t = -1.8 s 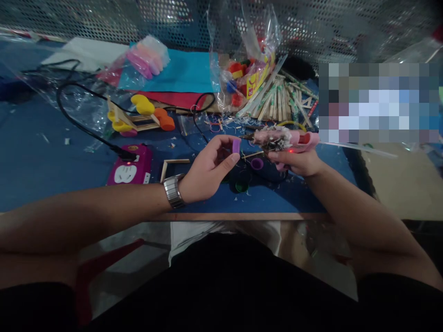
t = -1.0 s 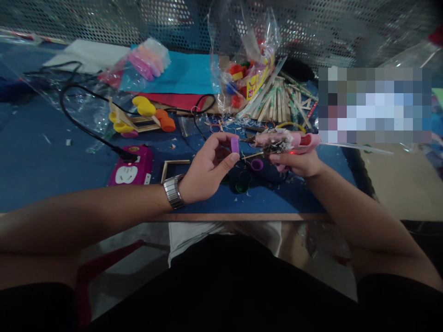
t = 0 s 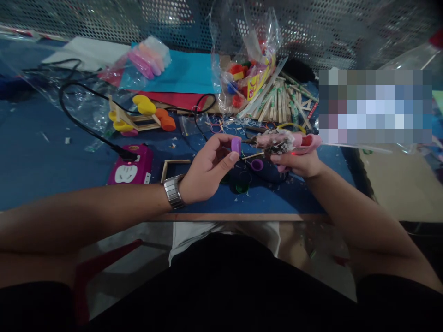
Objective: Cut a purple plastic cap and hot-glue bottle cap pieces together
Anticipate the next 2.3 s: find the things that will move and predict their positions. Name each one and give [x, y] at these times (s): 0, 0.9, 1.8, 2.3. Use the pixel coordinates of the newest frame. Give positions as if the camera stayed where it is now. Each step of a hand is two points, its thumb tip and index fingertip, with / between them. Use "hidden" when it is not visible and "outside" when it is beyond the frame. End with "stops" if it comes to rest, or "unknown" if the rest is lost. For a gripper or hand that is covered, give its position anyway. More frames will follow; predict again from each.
purple plastic bottle cap: [235, 146] [232, 145] [233, 145] [223, 139]
pink hot glue gun: [287, 143] [294, 124] [285, 123] [281, 131]
thin wooden stick: [255, 156] [251, 157] [249, 155] [245, 155]
left hand: [240, 153]/[239, 144] [239, 151]/[234, 142] [238, 152]/[235, 140] [227, 142]/[227, 135]
right hand: [266, 159]/[254, 141] [276, 137]/[269, 138] [255, 152]/[259, 146] [256, 151]/[252, 141]

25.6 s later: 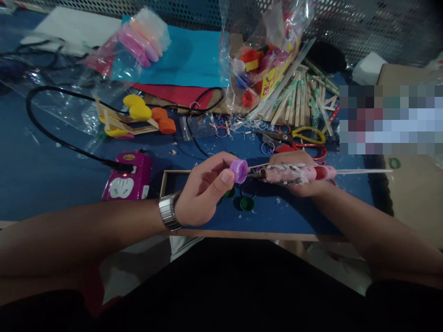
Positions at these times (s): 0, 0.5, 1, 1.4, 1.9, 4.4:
left hand: [233, 170]/[246, 174] [238, 177]/[247, 177] [244, 182]/[249, 179] [242, 180]/[248, 178] [244, 177]/[248, 178] [242, 173]/[254, 164]
right hand: [276, 184]/[282, 181] [276, 186]/[284, 180] [276, 188]/[279, 183] [274, 184]/[277, 183] [276, 186]/[276, 183] [270, 175]/[260, 176]

